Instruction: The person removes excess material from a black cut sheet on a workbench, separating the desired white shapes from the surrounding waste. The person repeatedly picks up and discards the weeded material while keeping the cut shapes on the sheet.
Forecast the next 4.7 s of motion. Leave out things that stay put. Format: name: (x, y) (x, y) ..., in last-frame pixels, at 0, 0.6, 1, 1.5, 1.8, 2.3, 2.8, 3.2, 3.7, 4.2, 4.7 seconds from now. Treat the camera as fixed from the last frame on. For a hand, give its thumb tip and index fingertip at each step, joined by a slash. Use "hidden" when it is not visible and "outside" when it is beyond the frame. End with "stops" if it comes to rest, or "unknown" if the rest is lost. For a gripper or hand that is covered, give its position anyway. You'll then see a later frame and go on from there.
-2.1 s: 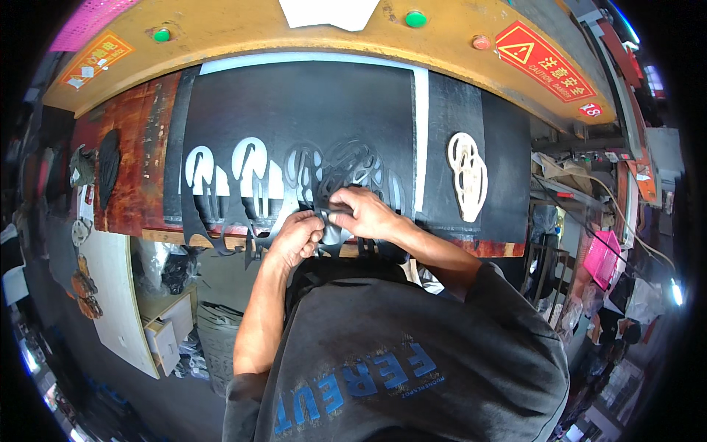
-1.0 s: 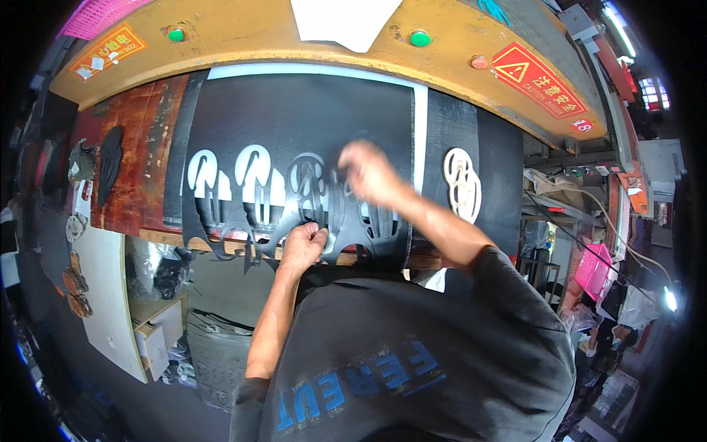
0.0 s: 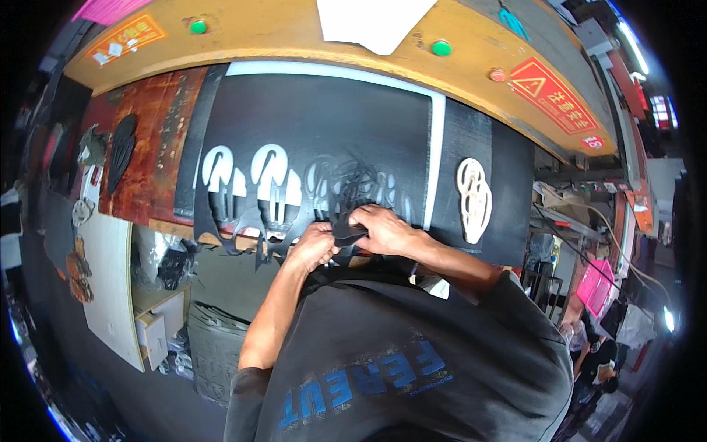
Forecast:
bunch of black perforated cut pieces: (353, 199) (376, 128) (359, 203) (349, 197) (341, 187) (356, 166) (452, 53) (430, 136) (413, 174) (394, 206) (468, 45)
left hand: (344, 234)/(341, 239) (342, 233)/(341, 239) (337, 216)/(336, 227) (352, 243)/(348, 239) (346, 240)/(341, 243) (347, 242)/(340, 247) (350, 259)/(344, 260) (348, 261)/(345, 249) (377, 266)/(378, 265) (374, 248)/(382, 251) (380, 246)/(384, 250)
right hand: (358, 238)/(353, 223) (398, 128)/(396, 118) (356, 252)/(350, 227) (347, 209)/(346, 206) (352, 182)/(356, 182) (367, 155)/(372, 157) (467, 41)/(464, 45) (438, 124)/(442, 121) (419, 223)/(413, 206) (399, 243)/(396, 233) (481, 18)/(480, 23)

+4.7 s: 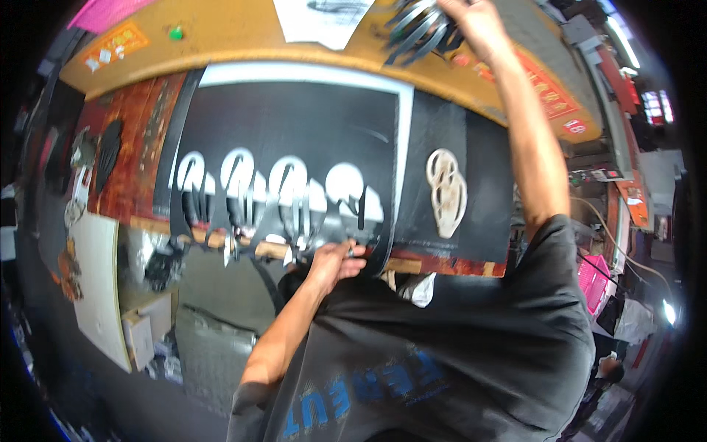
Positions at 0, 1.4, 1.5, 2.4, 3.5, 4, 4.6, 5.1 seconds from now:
bunch of black perforated cut pieces: (422, 30) (84, 211) (86, 203) (89, 148) (92, 170) (95, 174) (102, 158) (102, 127)
left hand: (349, 241)/(355, 245) (77, 207)/(81, 196) (80, 199)/(76, 182) (89, 172)/(95, 153) (97, 160)/(108, 148) (97, 167)/(97, 171) (96, 180)/(109, 172) (104, 149)/(111, 141)
right hand: (431, 0)/(435, 6) (82, 190)/(97, 218) (87, 191)/(103, 214) (80, 131)/(83, 135) (76, 156)/(81, 168) (78, 176)/(92, 177) (98, 140)/(101, 139) (88, 136)/(91, 131)

